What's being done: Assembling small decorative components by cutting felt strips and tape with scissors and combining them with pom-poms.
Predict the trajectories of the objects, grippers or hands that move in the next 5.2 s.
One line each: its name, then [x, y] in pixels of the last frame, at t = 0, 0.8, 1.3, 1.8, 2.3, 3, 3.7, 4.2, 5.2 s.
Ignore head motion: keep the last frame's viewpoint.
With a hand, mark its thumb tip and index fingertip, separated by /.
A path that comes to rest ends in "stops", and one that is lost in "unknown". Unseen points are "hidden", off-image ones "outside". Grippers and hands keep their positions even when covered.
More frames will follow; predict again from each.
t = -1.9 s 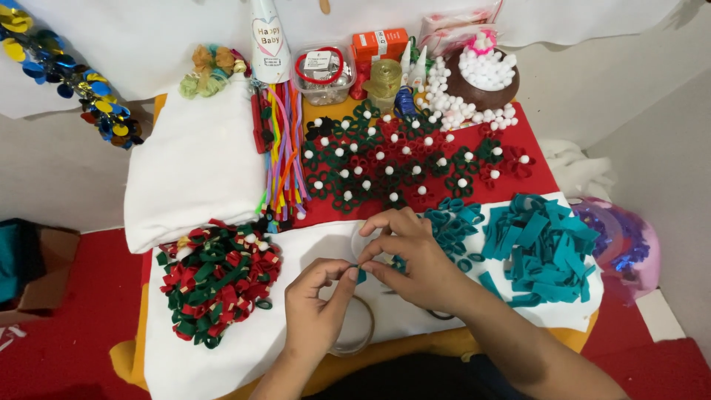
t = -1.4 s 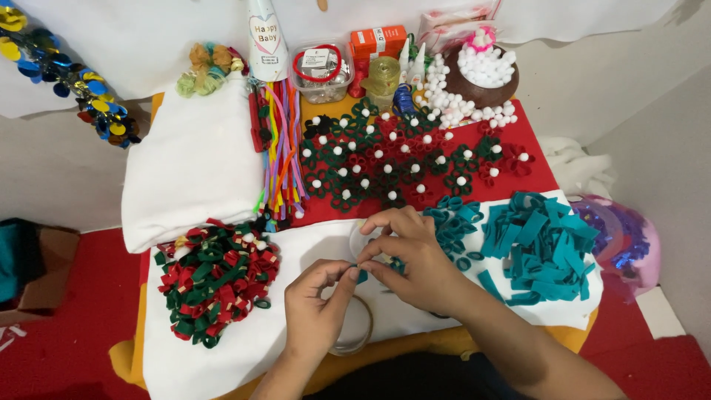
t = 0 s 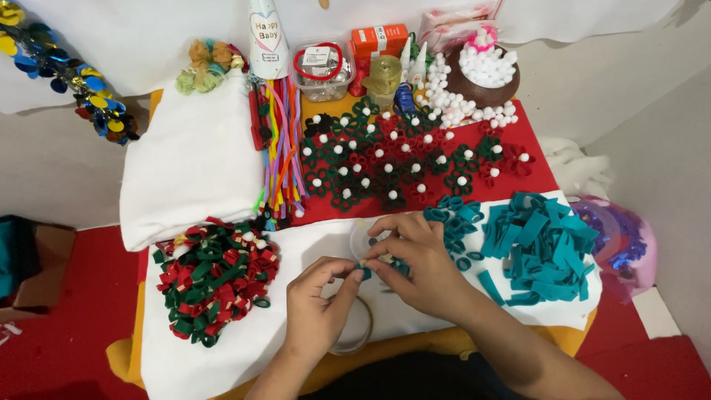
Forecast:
left hand: [358, 273]/[360, 270] [361, 275]/[363, 274] [374, 287]/[361, 265] [365, 279]/[361, 265] [368, 280]/[362, 266] [371, 282]/[367, 274] [369, 287]/[359, 267] [356, 277]/[356, 269] [380, 303]/[373, 304]
right hand: [368, 262]/[366, 262] [367, 268]/[369, 267] [374, 274]/[378, 273] [379, 272]/[379, 265] [380, 274]/[376, 269] [377, 285]/[375, 264] [413, 253]/[412, 250] [445, 236]/[442, 238] [554, 206]/[556, 204]

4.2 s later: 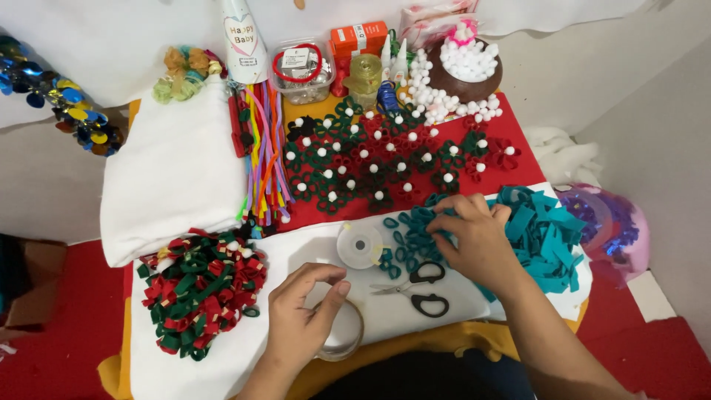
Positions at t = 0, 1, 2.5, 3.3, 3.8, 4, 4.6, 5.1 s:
teal felt strip: hidden hidden hidden hidden [486, 243] [429, 280] [397, 308] [391, 322]
left hand: [344, 282]/[344, 274] [372, 305]/[366, 306] [386, 310]/[375, 297] [389, 310]/[377, 294] [380, 305]/[375, 308] [378, 305]/[378, 299] [378, 318]/[392, 319] [388, 328]/[385, 326]
right hand: [435, 234]/[432, 237] [542, 199]/[544, 197] [510, 226]/[506, 227] [550, 203]/[558, 197] [478, 246]/[479, 238] [427, 282]/[425, 272] [402, 310]/[407, 289] [395, 318]/[391, 309]

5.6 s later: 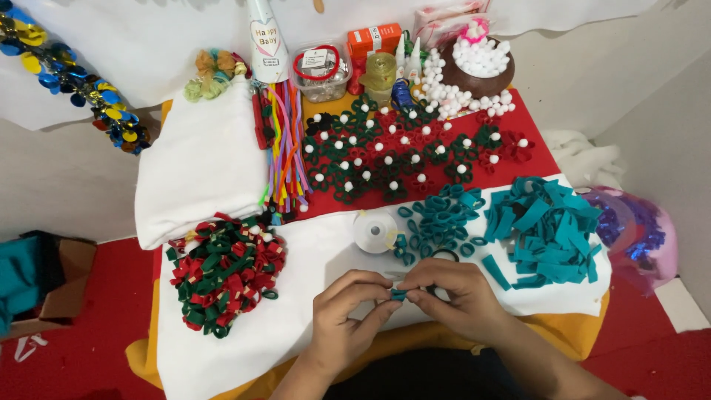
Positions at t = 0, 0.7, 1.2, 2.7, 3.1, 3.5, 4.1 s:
teal felt strip: [398, 294] [397, 292] [393, 290] [376, 279] [369, 274] [380, 296] hidden
left hand: [399, 300]/[390, 296] [396, 296]/[390, 294] [390, 292]/[390, 282] [372, 282]/[373, 280] [364, 277]/[365, 276] [374, 299]/[375, 297] [373, 341]/[370, 327]
right hand: [408, 295]/[396, 285] [402, 306]/[396, 287] [399, 296]/[391, 284] [406, 231]/[413, 229] [399, 267]/[399, 264] [436, 273]/[437, 271] [435, 296]/[440, 266]

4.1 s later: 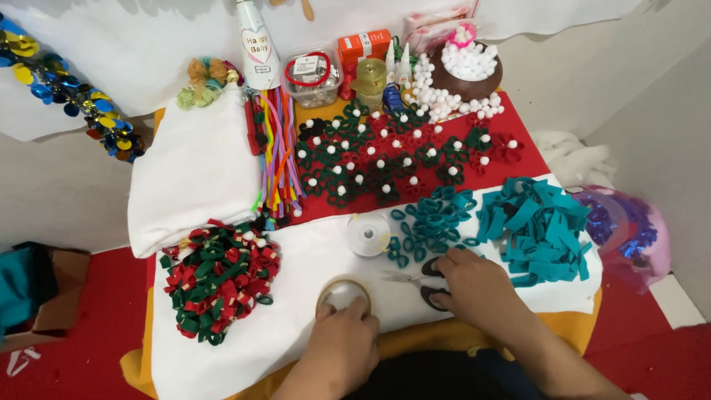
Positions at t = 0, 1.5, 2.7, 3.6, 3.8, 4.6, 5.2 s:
teal felt strip: hidden [384, 331] [365, 304] [371, 313] [377, 315] [389, 318] [359, 297]
roll of yellowish tape: [343, 301] [369, 293] [350, 284] [354, 314] stops
left hand: [373, 346]/[370, 332] [381, 334]/[375, 333] [361, 313]/[357, 307] [370, 314]/[365, 315] [375, 321]/[369, 318] [385, 324]/[381, 323] [355, 300]/[353, 302]
right hand: [434, 299]/[438, 269] [415, 321]/[429, 302] [417, 312]/[426, 288] [424, 297]/[422, 270] [423, 294]/[422, 266] [420, 290]/[421, 266] [435, 301]/[428, 272]

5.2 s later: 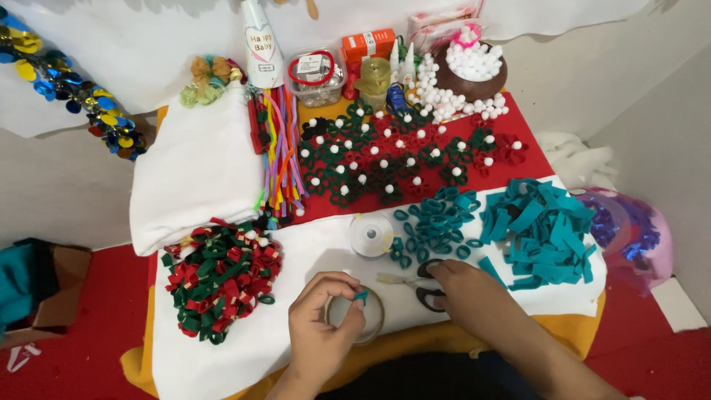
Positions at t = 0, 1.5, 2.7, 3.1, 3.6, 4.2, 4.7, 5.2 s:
teal felt strip: [361, 297] [371, 298] hidden [370, 304] [368, 304] [354, 308] [348, 316] [357, 322]
black-handled scissors: [418, 284] [416, 283] [416, 283] [416, 283] [416, 283] [420, 286] [428, 284] [419, 304]
small piece of yellowish tape: [387, 278] [388, 258] [389, 259] [380, 288] [379, 276] [377, 262] [373, 254] [383, 262]
left hand: [358, 300]/[356, 302] [369, 302]/[363, 303] [378, 295]/[378, 297] [380, 303]/[380, 302] [378, 302]/[378, 300] [350, 301]/[354, 297] [343, 311]/[348, 305] [353, 315]/[356, 310]
right hand: [436, 301]/[429, 272] [387, 301]/[391, 259] [388, 300]/[393, 260] [393, 296]/[384, 284] [407, 283]/[397, 266] [436, 303]/[433, 274] [420, 319]/[428, 295] [413, 324]/[423, 322]

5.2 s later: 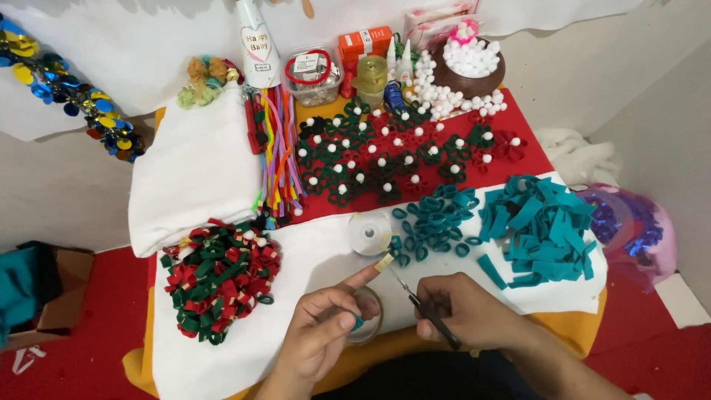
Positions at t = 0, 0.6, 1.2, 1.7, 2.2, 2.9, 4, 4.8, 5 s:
teal felt strip: [357, 322] [360, 324] [337, 301] [343, 282] [347, 283] [354, 287] [370, 295] [378, 299] [379, 297]
black-handled scissors: [420, 304] [422, 301] [417, 281] [423, 296] stops
small piece of yellowish tape: [383, 262] [384, 263] [354, 253] [337, 250] [342, 253] [347, 256] [361, 261] [367, 275] [368, 275]
left hand: [353, 315]/[356, 311] [356, 318]/[359, 312] [332, 299]/[339, 293] [335, 279]/[337, 279] [341, 282]/[343, 281] [352, 288]/[357, 285] [371, 299]/[370, 292] stops
right hand: [413, 324]/[424, 322] [406, 326]/[424, 319] [413, 312]/[435, 299] [439, 315]/[437, 292] [423, 313]/[426, 308] [388, 282]/[391, 286] [402, 303]/[432, 261] [389, 310]/[420, 269] [386, 307]/[420, 268]

